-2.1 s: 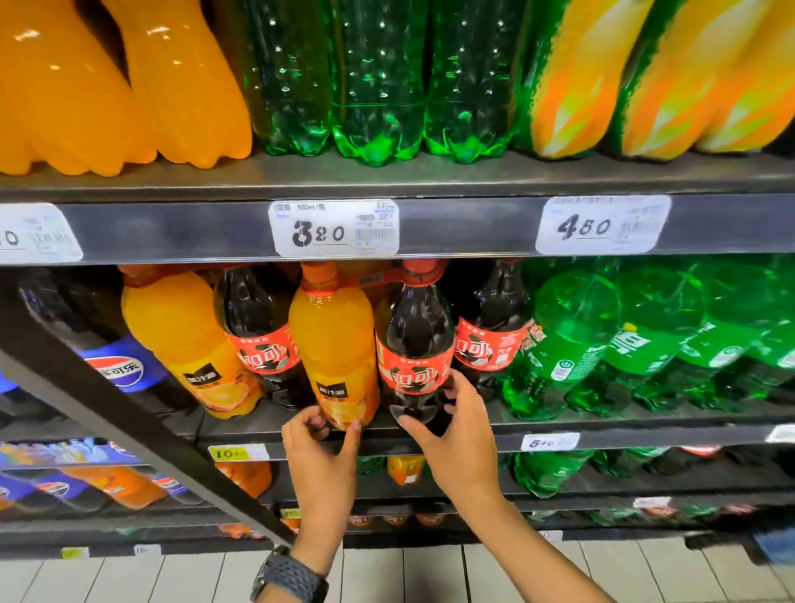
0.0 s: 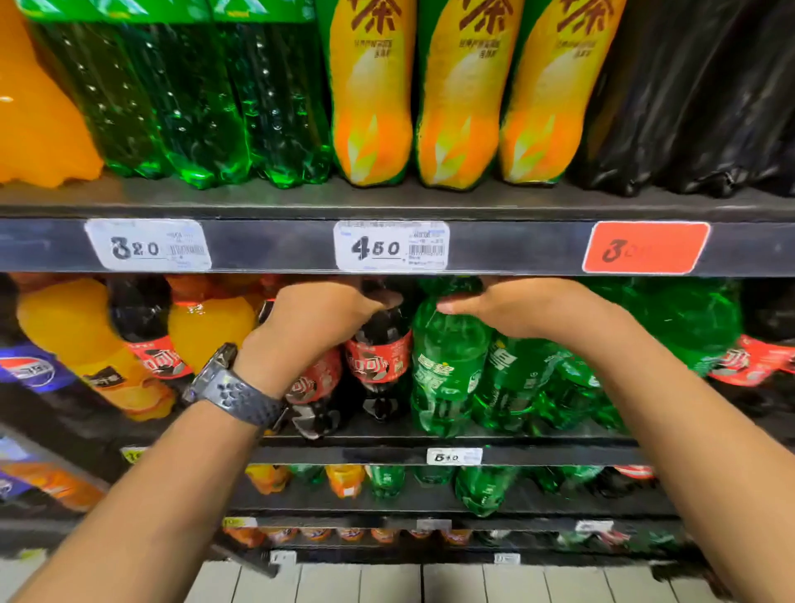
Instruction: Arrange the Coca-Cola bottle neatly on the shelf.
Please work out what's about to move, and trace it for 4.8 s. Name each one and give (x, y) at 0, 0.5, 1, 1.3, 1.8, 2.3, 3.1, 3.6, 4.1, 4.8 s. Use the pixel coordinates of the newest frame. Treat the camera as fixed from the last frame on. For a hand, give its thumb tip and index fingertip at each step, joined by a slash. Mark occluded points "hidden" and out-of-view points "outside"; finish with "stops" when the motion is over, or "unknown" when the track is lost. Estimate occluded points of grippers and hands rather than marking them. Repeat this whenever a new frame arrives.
green Sprite bottle: (447, 358) (447, 358) (441, 342) stops
green Sprite bottle: (512, 370) (512, 370) (512, 370) (512, 370) (533, 361) (540, 367) (547, 362) (582, 357) stops
green Sprite bottle: (578, 379) (578, 379) (578, 379) (578, 379) (610, 361) (610, 370) (627, 365) (681, 346) stops
green Sprite bottle: (677, 329) (677, 329) (677, 329) (677, 329) (677, 329) (677, 329) (677, 329) (677, 329) (677, 329) (708, 365)
right hand: (436, 302)/(447, 309) (454, 311)/(438, 295) (567, 396)/(564, 375) (677, 393)/(681, 361) (601, 319)/(657, 332) (578, 306)/(640, 342) (593, 315)/(670, 334) (671, 334)/(677, 307) outside (781, 283)/(763, 263)

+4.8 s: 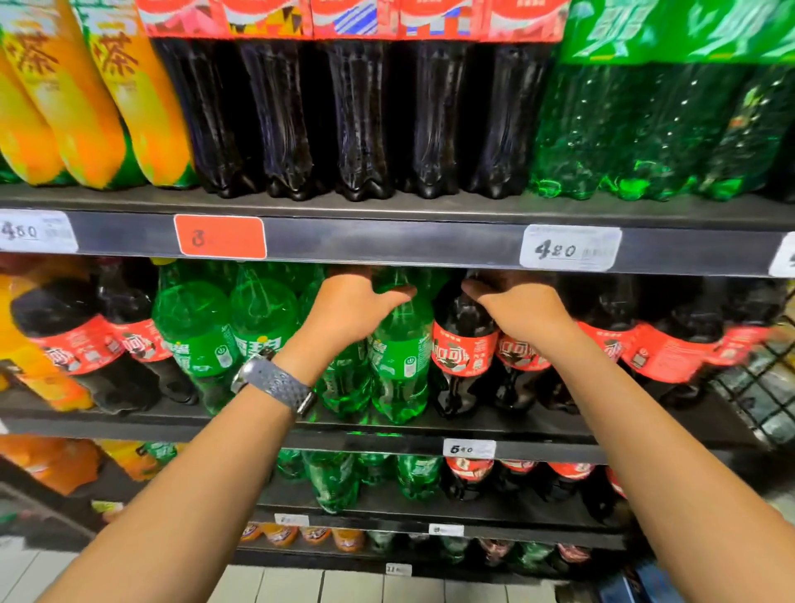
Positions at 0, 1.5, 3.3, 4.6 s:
Coca-Cola bottle: (463, 348) (461, 351) (444, 339) (444, 339)
Coca-Cola bottle: (522, 354) (522, 354) (553, 349) (518, 334)
Coca-Cola bottle: (735, 342) (735, 342) (735, 342) (710, 346)
left hand: (411, 286)/(385, 293) (411, 294)/(393, 304) (597, 282)/(572, 269) (687, 286)/(659, 291)
right hand: (460, 281)/(481, 267) (460, 281)/(479, 266) (645, 276)/(637, 263) (723, 279)/(729, 261)

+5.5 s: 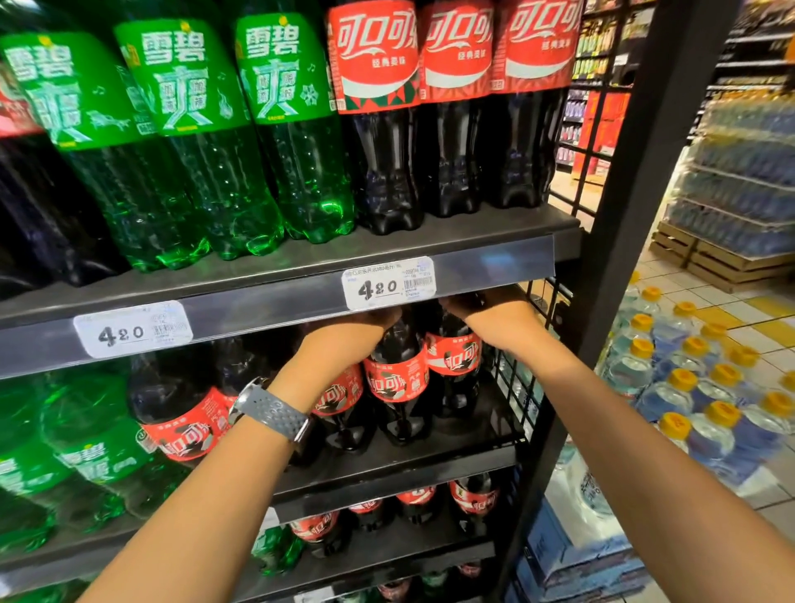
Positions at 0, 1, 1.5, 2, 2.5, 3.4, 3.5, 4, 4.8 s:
large Coca-Cola bottle: (416, 500) (416, 500) (416, 500) (416, 500) (416, 500) (419, 494) (422, 495) (426, 508) (428, 526)
left hand: (398, 305)/(388, 291) (398, 323)/(366, 358) (369, 464)/(375, 447) outside/(399, 602) (404, 512)/(399, 491) (428, 459)/(405, 417) (427, 461)/(408, 418) (439, 472)/(412, 426) (447, 493)/(411, 438)
right hand: (442, 295)/(463, 284) (448, 300)/(460, 291) (465, 409)/(455, 410) outside (461, 497)/(470, 475) (465, 459)/(480, 455) (463, 458)/(479, 456) (472, 457)/(479, 455) (475, 453)/(479, 468)

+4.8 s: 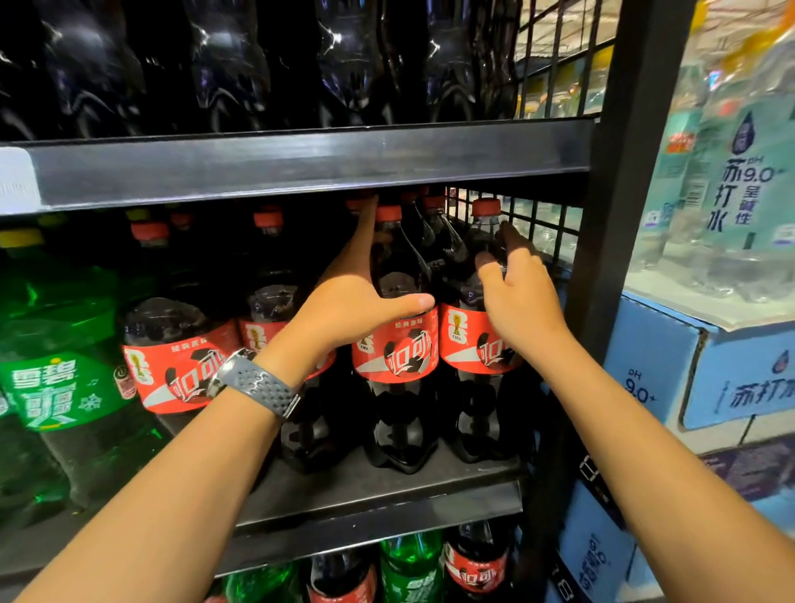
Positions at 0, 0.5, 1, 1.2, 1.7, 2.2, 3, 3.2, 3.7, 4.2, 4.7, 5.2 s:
large Coca-Cola bottle: (396, 342) (397, 345) (363, 358) (363, 358) (363, 358) (363, 358) (363, 358) (363, 358) (363, 358) hidden hidden hidden
large Coca-Cola bottle: (292, 342) (292, 342) (292, 342) (292, 342) (295, 345) (303, 352) (314, 354) (311, 355) (388, 347) (388, 347) hidden hidden
large Coca-Cola bottle: (180, 363) (180, 363) (180, 363) (180, 363) (192, 365) (194, 372) stops
large green Sprite bottle: (62, 385) (62, 385) (62, 385) (62, 385) (62, 385) (62, 385) (62, 385) (62, 385) (62, 385) (92, 385) (111, 381) (130, 372)
large green Sprite bottle: hidden hidden outside outside outside outside outside outside outside outside outside (6, 386)
left hand: (437, 296)/(373, 188) (431, 282)/(366, 187) (286, 264)/(277, 239) (196, 290)/(157, 267) (203, 258)/(150, 229) (166, 233)/(162, 241) (164, 235)/(178, 251) (165, 255)/(169, 248) outside outside outside outside
right hand: (488, 257)/(496, 278) (487, 255)/(493, 275) (377, 278)/(373, 249) (277, 280)/(311, 273) (244, 247)/(298, 207) (264, 225)/(301, 209) (259, 235)/(304, 237) (252, 232)/(298, 204) (71, 325)/(74, 292) outside/(68, 232) (6, 291)/(92, 223) (25, 284)/(109, 217)

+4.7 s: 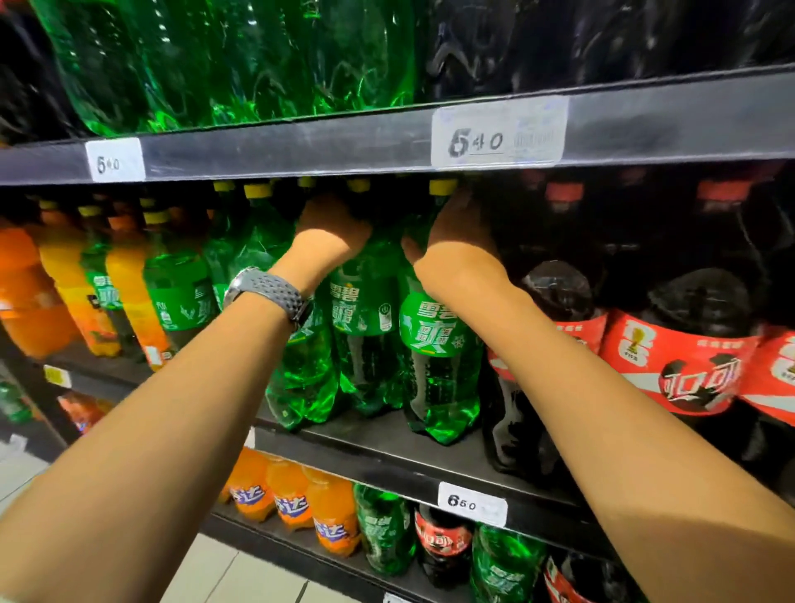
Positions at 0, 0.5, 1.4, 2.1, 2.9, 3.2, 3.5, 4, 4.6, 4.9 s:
large green Sprite bottle: (440, 323) (453, 319) (462, 326) (460, 331) (481, 331) (481, 331) (481, 331) (481, 331) (481, 331) hidden
large green Sprite bottle: (366, 311) (370, 308) (370, 316) (365, 320) (334, 324) stops
large green Sprite bottle: (283, 329) (283, 329) (283, 329) (283, 329) (288, 314) (280, 313) (286, 314) (283, 314) (286, 314) (290, 319)
left hand: (360, 216)/(348, 213) (370, 198)/(363, 195) (376, 193)/(356, 196) (370, 190)/(350, 194) (292, 387)/(247, 328) (282, 393)/(249, 339) (290, 404)/(253, 343) (211, 330)/(207, 303) (186, 203)/(178, 171) (184, 227)/(164, 189)
right hand: (405, 235)/(468, 178) (413, 230)/(479, 173) (438, 195)/(498, 183) (423, 203)/(487, 184) (283, 254)/(290, 214) (241, 230)/(283, 229) (228, 237)/(272, 246) (217, 278)/(275, 195) (205, 276)/(268, 212) (166, 224)/(187, 213)

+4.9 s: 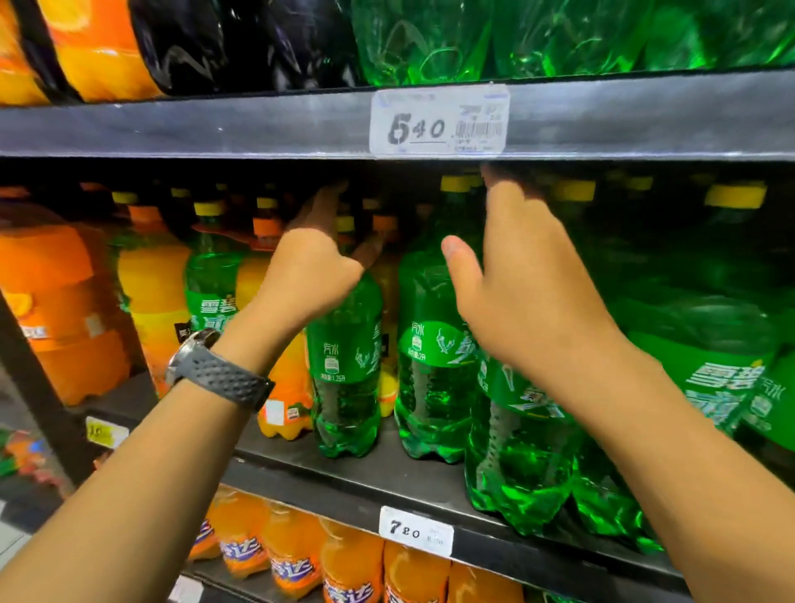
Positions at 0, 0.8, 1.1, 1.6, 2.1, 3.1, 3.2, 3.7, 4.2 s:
large green Sprite bottle: (441, 333) (437, 337) (428, 334) (434, 339) (434, 340) (395, 368) stops
orange juice and Sprite twin pack: (317, 342) (311, 339) (311, 340) (312, 341) (314, 342) (290, 333) (290, 333) (288, 338) (280, 334)
left hand: (378, 239)/(346, 185) (367, 261)/(365, 200) (361, 259)/(361, 199) (365, 256)/(357, 200) (364, 262)/(359, 206) (287, 272)/(284, 206) (291, 279)/(289, 210) (269, 284)/(281, 241) (271, 280)/(293, 205)
right hand: (447, 234)/(470, 219) (416, 212)/(455, 184) (398, 208)/(450, 167) (422, 189)/(455, 172) (416, 196)/(454, 156) (315, 283)/(335, 202) (313, 283)/(332, 207) (317, 282)/(332, 207) (316, 280)/(336, 201)

